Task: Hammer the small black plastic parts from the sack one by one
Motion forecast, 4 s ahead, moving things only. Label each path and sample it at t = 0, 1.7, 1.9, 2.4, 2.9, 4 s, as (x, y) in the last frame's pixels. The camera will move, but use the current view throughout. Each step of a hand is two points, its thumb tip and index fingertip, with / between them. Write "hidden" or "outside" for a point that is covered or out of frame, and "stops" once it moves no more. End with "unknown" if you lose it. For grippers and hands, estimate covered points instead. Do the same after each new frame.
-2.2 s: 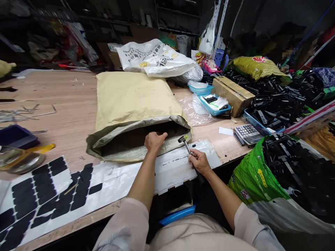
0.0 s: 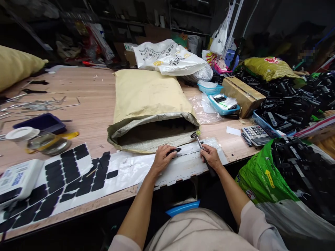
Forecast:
small hammer with yellow tip: (202, 148) (200, 147) (200, 147) (191, 157) (192, 157) (200, 148)
small black plastic part: hidden hidden (175, 151) (177, 156) (178, 155) (186, 197)
left hand: (176, 152)/(177, 150) (165, 133)/(165, 132) (176, 152)/(179, 149) (180, 157)/(179, 155) (182, 157)/(182, 153) (187, 198)/(189, 193)
right hand: (200, 151)/(198, 147) (199, 151)/(197, 146) (200, 151)/(197, 147) (194, 164)/(189, 157) (195, 165)/(190, 158) (200, 152)/(197, 147)

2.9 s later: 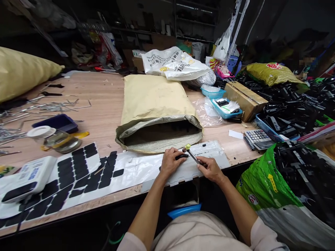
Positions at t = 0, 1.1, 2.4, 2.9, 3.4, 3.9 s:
small hammer with yellow tip: (195, 158) (203, 150) (203, 148) (203, 149) (190, 157) (194, 155)
small black plastic part: (182, 156) (188, 198) hidden hidden hidden hidden
left hand: (185, 158)/(185, 154) (190, 199)/(192, 195) (166, 134)/(167, 135) (184, 155)/(182, 149) (182, 156)/(178, 139) (183, 155)/(183, 153)
right hand: (198, 166)/(193, 159) (202, 153)/(200, 148) (202, 153)/(200, 148) (202, 153)/(200, 148) (193, 164)/(188, 158) (196, 162)/(191, 155)

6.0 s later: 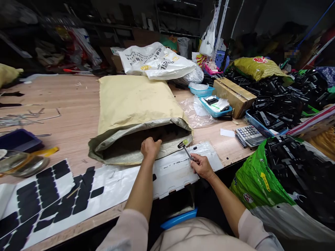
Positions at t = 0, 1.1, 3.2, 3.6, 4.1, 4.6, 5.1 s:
small hammer with yellow tip: (190, 156) (186, 160) (191, 155) (189, 158) (179, 167) (183, 165) (190, 160)
small black plastic part: hidden hidden hidden (169, 160) (169, 160) (167, 159) (170, 169)
left hand: (164, 138)/(162, 140) (174, 159)/(174, 155) (168, 138)/(166, 139) (170, 162)/(169, 159) (171, 162)/(169, 160) (173, 160)/(172, 156) (174, 171)/(173, 168)
right hand: (190, 162)/(187, 156) (188, 167)/(183, 159) (192, 161)/(189, 155) (190, 165)/(186, 157) (182, 173)/(175, 167) (187, 171)/(182, 165) (190, 165)/(186, 158)

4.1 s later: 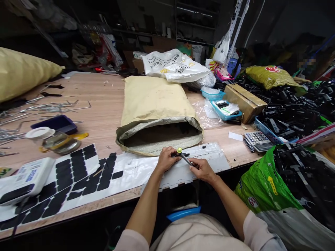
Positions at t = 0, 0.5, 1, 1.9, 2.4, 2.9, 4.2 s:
small hammer with yellow tip: (188, 162) (193, 160) (199, 157) (201, 155) (202, 153) (198, 157) (195, 155)
small black plastic part: (180, 155) (178, 154) (181, 162) hidden hidden hidden hidden
left hand: (181, 157)/(179, 155) (183, 156)/(182, 152) (184, 164)/(183, 162) (195, 160)/(193, 165) (187, 134)/(185, 133) (180, 160)/(179, 157) (180, 158)/(180, 155)
right hand: (191, 167)/(185, 161) (195, 166)/(191, 160) (199, 161)/(196, 155) (201, 159)/(198, 153) (201, 158)/(199, 152) (198, 163)/(195, 156) (196, 161)/(193, 155)

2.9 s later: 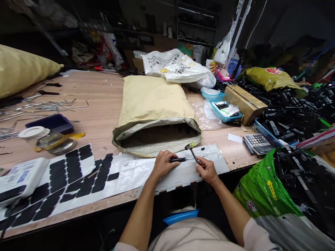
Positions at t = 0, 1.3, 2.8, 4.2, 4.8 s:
small hammer with yellow tip: (196, 159) (193, 157) (197, 153) (187, 166) (192, 164)
left hand: (178, 162)/(177, 159) (179, 160)/(179, 156) (184, 127)/(184, 134) (181, 161)/(178, 160) (182, 161)/(183, 156)
right hand: (196, 165)/(193, 158) (194, 163)/(191, 156) (196, 158)/(194, 153) (190, 173)/(185, 167) (194, 171)/(190, 166)

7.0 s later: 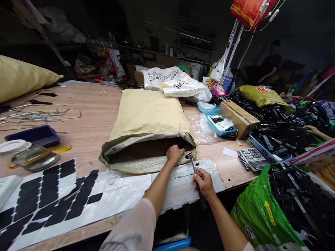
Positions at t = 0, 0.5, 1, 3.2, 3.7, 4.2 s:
small hammer with yellow tip: (195, 171) (193, 172) (180, 176) (191, 166) stops
left hand: (182, 150)/(181, 150) (169, 171)/(167, 168) (170, 172)/(169, 168) (182, 184)/(182, 187) unknown
right hand: (194, 174)/(191, 169) (192, 177)/(190, 171) (180, 184)/(176, 176) (189, 171)/(187, 166) stops

